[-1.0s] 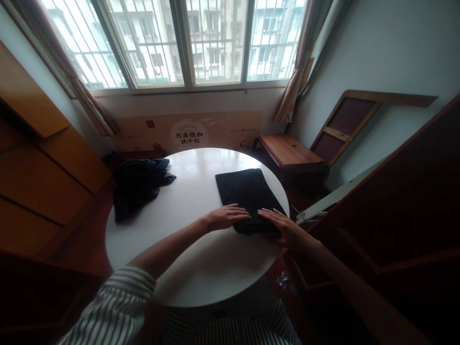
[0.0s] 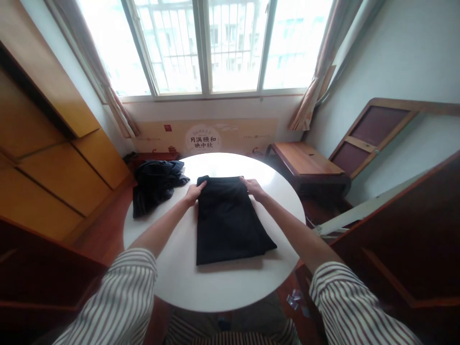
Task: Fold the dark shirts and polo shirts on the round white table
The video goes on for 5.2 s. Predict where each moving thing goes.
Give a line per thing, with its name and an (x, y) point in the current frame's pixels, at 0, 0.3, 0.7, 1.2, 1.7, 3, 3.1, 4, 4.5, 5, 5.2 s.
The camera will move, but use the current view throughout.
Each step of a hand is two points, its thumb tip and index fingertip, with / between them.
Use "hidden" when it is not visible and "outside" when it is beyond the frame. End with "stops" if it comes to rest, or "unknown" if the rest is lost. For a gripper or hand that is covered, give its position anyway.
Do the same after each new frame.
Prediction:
plain black shirt: (230, 220) (227, 214) (226, 207) (226, 212) (227, 211) stops
left hand: (211, 179)/(207, 186) (208, 178)/(204, 180) (247, 257)/(246, 239) (241, 240)/(250, 234) (245, 244)/(256, 238) (250, 246)/(252, 232) (253, 242)/(255, 230) (232, 248)/(230, 242) (232, 243)/(227, 245) (228, 234)/(229, 210) (232, 257)/(241, 233)
right hand: (235, 176)/(239, 185) (236, 175)/(239, 177) (248, 213)/(254, 219) (236, 201)/(242, 202) (236, 176)/(235, 174) (234, 183)/(242, 188) (232, 181)/(239, 185) (223, 203)/(221, 194) (219, 190)/(222, 183) (233, 191)/(231, 183) (225, 208)/(221, 198)

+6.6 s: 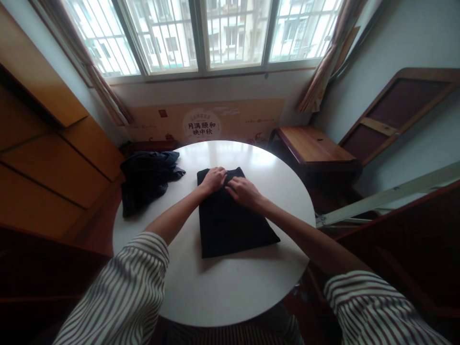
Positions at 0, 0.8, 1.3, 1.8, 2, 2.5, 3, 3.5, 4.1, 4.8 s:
plain black shirt: (233, 214) (232, 214) (231, 213) (276, 197) stops
black polo shirt with striped sleeve: hidden hidden hidden hidden hidden hidden (152, 177) (152, 176) (149, 166) (186, 193)
left hand: (226, 176)/(229, 174) (208, 194)/(206, 182) (215, 204)/(204, 194) (256, 189)/(245, 177) (258, 186)/(248, 178) (267, 251)/(279, 240) (156, 169)/(150, 164) (142, 157)/(129, 152) (140, 128)/(144, 133) (165, 184)/(178, 173)
right hand: (226, 190)/(228, 188) (261, 214)/(257, 209) (237, 188)/(240, 188) (281, 177)/(283, 172) (285, 175)/(288, 169) (249, 184)/(252, 174) (210, 198)/(210, 192) (211, 198)/(210, 194) (210, 198)/(209, 195) (214, 198)/(205, 191)

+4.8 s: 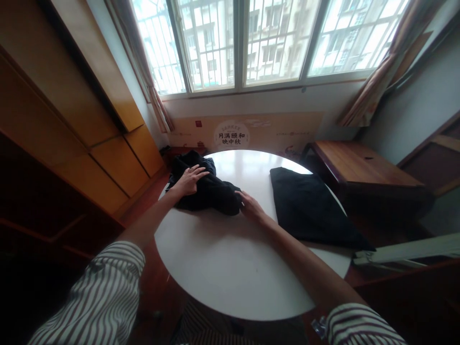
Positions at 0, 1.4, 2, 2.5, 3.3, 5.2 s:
black polo shirt with striped sleeve: (214, 193) (258, 224) (247, 218) (245, 201) (238, 225) (259, 155)
left hand: (198, 183)/(209, 174) (248, 193)/(242, 187) (232, 195)/(231, 189) (206, 161)/(206, 168) (220, 163)/(221, 164) (142, 38)/(147, 43)
right hand: (239, 202)/(232, 193) (253, 200)/(248, 195) (251, 196)/(250, 196) (262, 167)/(257, 166) (259, 186)/(264, 181) (456, 15)/(421, 28)

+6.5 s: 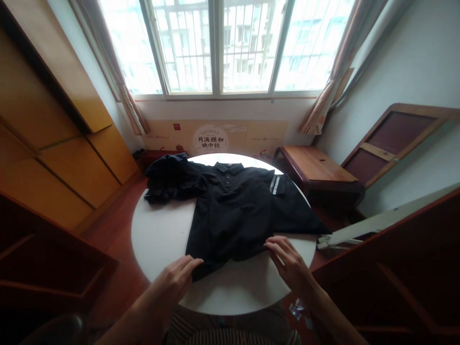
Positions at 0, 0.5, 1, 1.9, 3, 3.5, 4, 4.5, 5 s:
black polo shirt with striped sleeve: (233, 213) (235, 225) (238, 222) (237, 235) (237, 224) (237, 223) (236, 220) (237, 217) (238, 229)
left hand: (187, 272)/(208, 264) (167, 285)/(186, 279) (179, 280)/(188, 279) (172, 249)/(176, 245) (214, 157)/(216, 154) (223, 178)/(226, 175) (184, 270)/(193, 259) (180, 267)/(189, 261) (180, 295)/(187, 298)
right hand: (272, 249)/(263, 247) (289, 259)/(287, 250) (289, 287)/(276, 280) (315, 292)/(307, 277) (258, 159)/(258, 159) (265, 171)/(268, 171) (284, 283)/(275, 263) (318, 282)/(296, 273) (305, 249)/(299, 244)

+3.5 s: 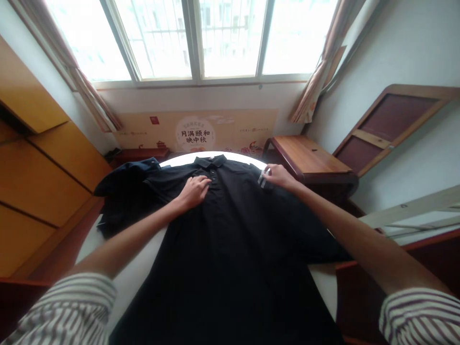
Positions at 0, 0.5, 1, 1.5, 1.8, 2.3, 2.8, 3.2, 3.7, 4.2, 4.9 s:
black polo shirt with striped sleeve: (229, 244) (227, 254) (227, 253) (229, 276) (231, 254) (231, 258) (231, 259) (232, 261) (234, 259) (234, 260) (229, 258)
left hand: (207, 188)/(212, 183) outside/(163, 337) outside outside (205, 245)/(206, 248) (215, 230)/(214, 216) (217, 233)/(216, 216) (218, 235)/(217, 218) (219, 236)/(217, 218) (205, 222)/(206, 210) (167, 172)/(166, 165)
right hand: (260, 175)/(263, 174) outside/(287, 329) outside (331, 306)/(319, 293) (278, 180)/(278, 180) (273, 167)/(274, 166) (265, 169)/(267, 167) (232, 174)/(235, 172) (245, 173)/(246, 169) (247, 180)/(253, 171) (276, 234)/(274, 216)

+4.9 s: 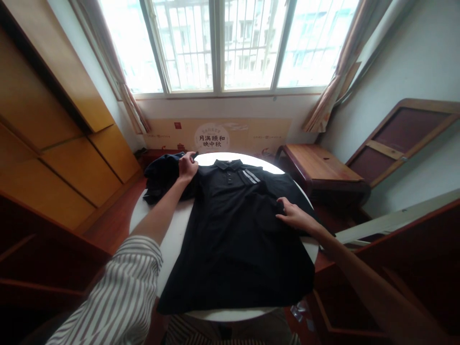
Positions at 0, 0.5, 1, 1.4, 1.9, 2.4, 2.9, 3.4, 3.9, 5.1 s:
black polo shirt with striped sleeve: (236, 234) (237, 234) (236, 230) (236, 227) (236, 226) (234, 221) (236, 218) (236, 218) (237, 219) (234, 232)
left hand: (195, 162)/(194, 158) (209, 170)/(208, 169) (203, 166)/(202, 164) (199, 159)/(200, 156) (212, 185)/(205, 182) (197, 187)/(194, 183) (189, 207)/(187, 210) (184, 250)/(184, 243) (153, 279)/(174, 271) (206, 224)/(212, 216)
right hand: (275, 215)/(275, 203) (275, 193)/(278, 191) (253, 170)/(258, 170) (256, 155)/(256, 154) (259, 180)/(263, 180) (273, 191)/(275, 187) (298, 243)/(309, 256) (308, 277)/(304, 257) (331, 282)/(311, 272) (257, 188)/(254, 187)

